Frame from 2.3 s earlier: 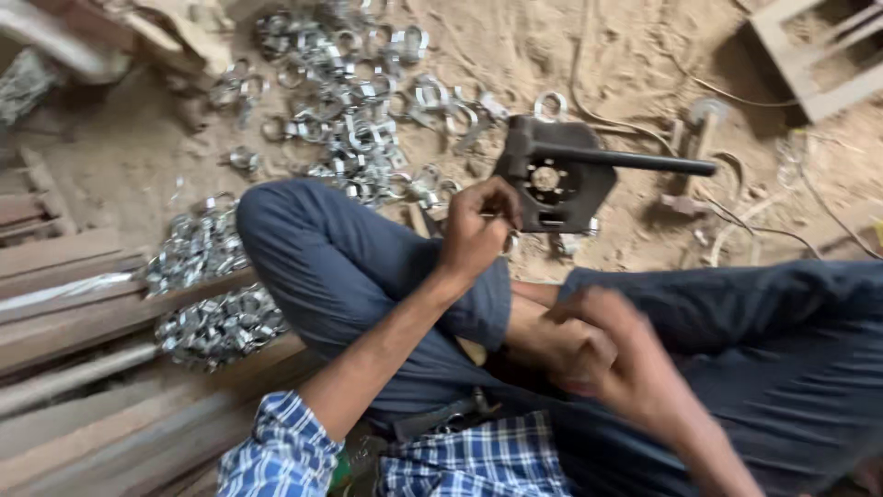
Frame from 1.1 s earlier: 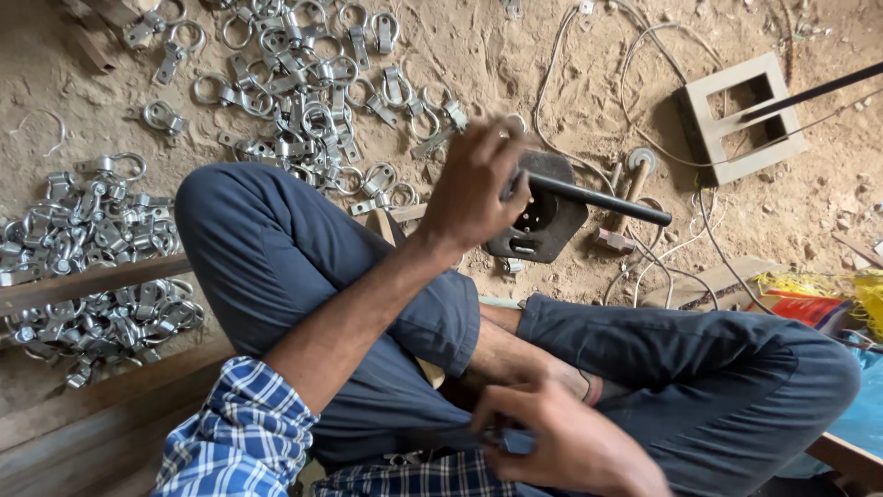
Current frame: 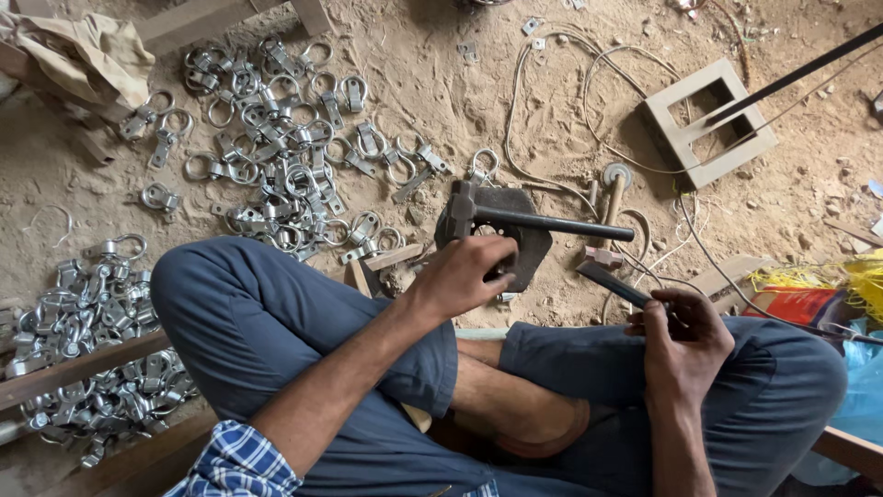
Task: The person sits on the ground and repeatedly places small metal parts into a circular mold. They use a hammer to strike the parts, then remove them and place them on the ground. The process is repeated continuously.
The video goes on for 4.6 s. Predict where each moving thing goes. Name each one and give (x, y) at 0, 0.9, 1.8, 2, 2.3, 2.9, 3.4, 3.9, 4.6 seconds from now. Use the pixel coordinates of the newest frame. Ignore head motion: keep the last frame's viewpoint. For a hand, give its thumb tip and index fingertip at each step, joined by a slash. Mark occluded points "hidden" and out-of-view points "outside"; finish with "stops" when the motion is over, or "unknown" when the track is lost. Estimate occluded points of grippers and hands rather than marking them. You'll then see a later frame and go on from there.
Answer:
black-handled hammer: (531, 221) (543, 223) (535, 224) (536, 223) (535, 222) (530, 225) (518, 224) (548, 231) (611, 317)
steel chisel: (621, 287) (558, 276) (501, 274) (497, 273) (497, 271) (497, 271) (511, 273) (499, 250) (501, 261)
left hand: (510, 275)/(509, 259) (500, 221)/(501, 208) (498, 202)/(500, 190) (498, 201)/(501, 190) (500, 202)/(503, 192) (498, 204)/(503, 192) (522, 283)/(522, 263) (518, 267)/(507, 246) (516, 274)/(506, 249)
right hand: (652, 300)/(655, 292) (581, 278)/(575, 247) (524, 276)/(504, 253) (527, 278)/(507, 255) (526, 277)/(508, 254) (525, 278)/(506, 255) (534, 281)/(528, 233) (557, 238)/(564, 221) (628, 376)/(617, 383)

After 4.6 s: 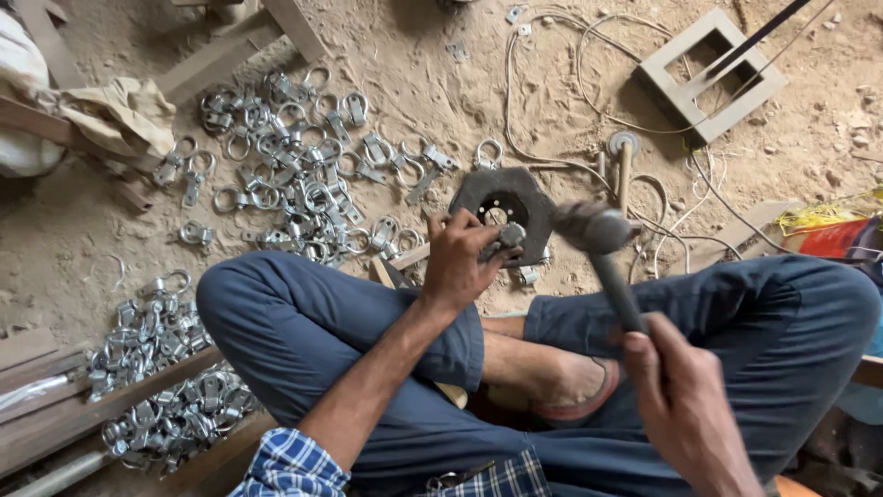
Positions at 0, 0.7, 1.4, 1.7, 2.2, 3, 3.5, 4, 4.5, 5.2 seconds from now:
black-handled hammer: (611, 276) (612, 284) (551, 295) (797, 309) (613, 287) (730, 290) (640, 311) (547, 322) (619, 312) (603, 305)
steel chisel: (502, 242) (511, 248) (508, 254) (512, 239) (518, 249) (509, 246) (497, 255) (475, 260) (432, 249) (424, 460)
left hand: (520, 253)/(506, 230) (526, 268)/(512, 240) (530, 270)/(516, 245) (528, 264)/(513, 237) (531, 273)/(516, 246) (519, 268)/(507, 248) (508, 251)/(505, 192) (462, 216)/(494, 237) (431, 216)/(446, 252) (499, 424)/(507, 404)
right hand: (636, 331)/(629, 341) (610, 352)/(602, 360) (576, 350)/(576, 348) (745, 410)/(696, 387) (630, 344)/(633, 352) (686, 366)/(653, 363) (653, 332)/(623, 355) (570, 352)/(536, 363) (633, 333)/(607, 357) (619, 327)/(594, 350)

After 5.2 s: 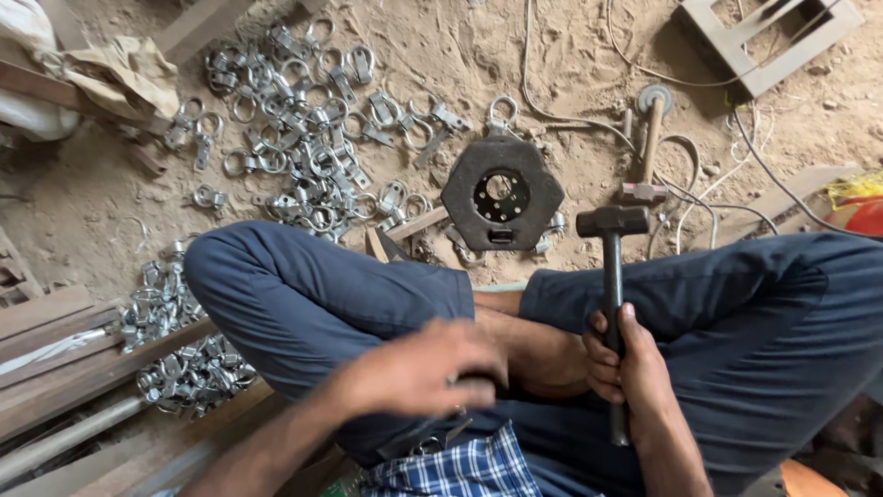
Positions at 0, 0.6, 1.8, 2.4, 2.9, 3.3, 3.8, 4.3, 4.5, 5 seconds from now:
black-handled hammer: (613, 283) (605, 280) (602, 279) (561, 254) (570, 246) (584, 247) (618, 212) (558, 216) (599, 211) (618, 194)
left hand: (488, 402)/(499, 382) (501, 253)/(494, 227) (490, 235)/(496, 215) (500, 255)/(504, 219) (504, 266)/(500, 224) (500, 258)/(500, 226) (516, 235)/(510, 206) (513, 237)/(509, 203) stops
right hand: (629, 306)/(599, 329) (621, 302)/(591, 322) (618, 302)/(589, 321) (566, 309)/(572, 329) (565, 308)/(563, 330) (597, 295)/(589, 329) (614, 283)/(603, 312) (577, 278)/(580, 307) (575, 274)/(569, 297) (604, 263)/(588, 301)

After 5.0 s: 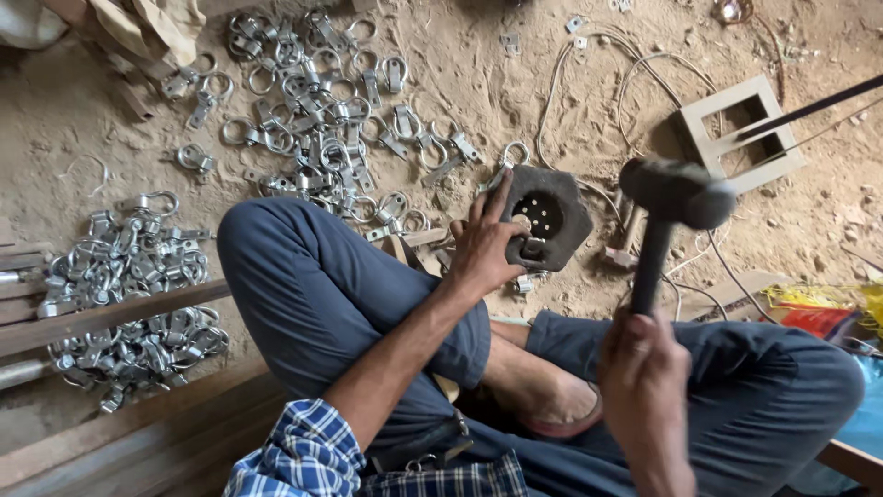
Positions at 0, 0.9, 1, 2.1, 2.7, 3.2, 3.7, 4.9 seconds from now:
black-handled hammer: (654, 255) (609, 317) (626, 330) (622, 329) (614, 328) (603, 278) (558, 227) (574, 225)
small metal plate with hole: hidden (532, 241) (528, 239) (526, 164) (526, 191) stops
left hand: (522, 270)/(524, 241) (536, 278)/(523, 229) (528, 264)/(531, 228) (543, 179)/(529, 169) (527, 166)/(519, 162) (532, 211)/(536, 148) (531, 214)/(530, 175) (501, 166)/(510, 129)
right hand: (634, 313)/(607, 346) (619, 366)/(598, 396) (636, 373)/(611, 400) (635, 370)/(611, 402) (628, 371)/(603, 400) (610, 323)/(595, 352) (564, 262)/(560, 285) (572, 270)/(587, 227)

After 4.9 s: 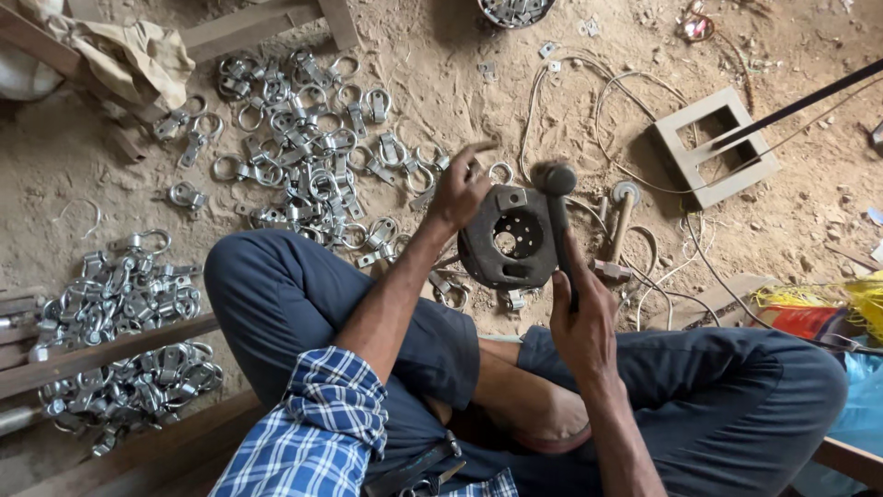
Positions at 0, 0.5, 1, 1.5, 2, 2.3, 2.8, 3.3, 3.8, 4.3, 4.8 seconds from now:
black-handled hammer: (559, 228) (548, 223) (541, 228) (538, 249) (551, 268) (542, 269) (546, 267) (536, 262) (560, 217) (539, 234) (547, 261)
small metal plate with hole: (510, 197) hidden hidden hidden (519, 157) hidden hidden hidden hidden hidden hidden
small metal plate with hole: hidden hidden hidden hidden hidden hidden (494, 186) (499, 204) (495, 206) (493, 206) (503, 167)
left hand: (488, 177)/(494, 140) (473, 164)/(483, 143) (466, 159)/(478, 145) (473, 158)/(481, 152) (525, 154)/(516, 147) outside (494, 199)/(491, 185) (508, 224)/(500, 200) (457, 155)/(454, 139) (485, 187)/(481, 180) (491, 161)/(489, 154)
right hand: (560, 272)/(571, 229) (550, 263)/(559, 222) (546, 268)/(552, 223) (541, 290)/(548, 244) (557, 317)/(561, 282) (552, 315)/(554, 280) (551, 314)/(556, 275) (547, 308)/(553, 271) (562, 279)/(572, 236) (545, 283)/(552, 243) (552, 303)/(555, 260)

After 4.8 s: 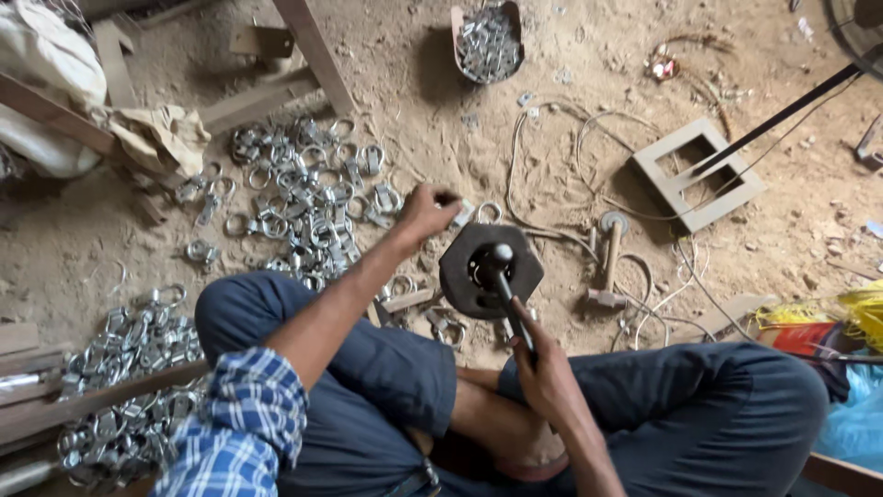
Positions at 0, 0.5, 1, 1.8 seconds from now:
black-handled hammer: (508, 297) (503, 295) (499, 298) (528, 257)
left hand: (460, 208)/(459, 202) (493, 172)/(485, 189) (474, 217)/(468, 245) (438, 222)/(436, 224)
right hand: (516, 338)/(514, 295) (504, 345)/(513, 297) (502, 342)/(522, 296) (557, 279)/(548, 248)

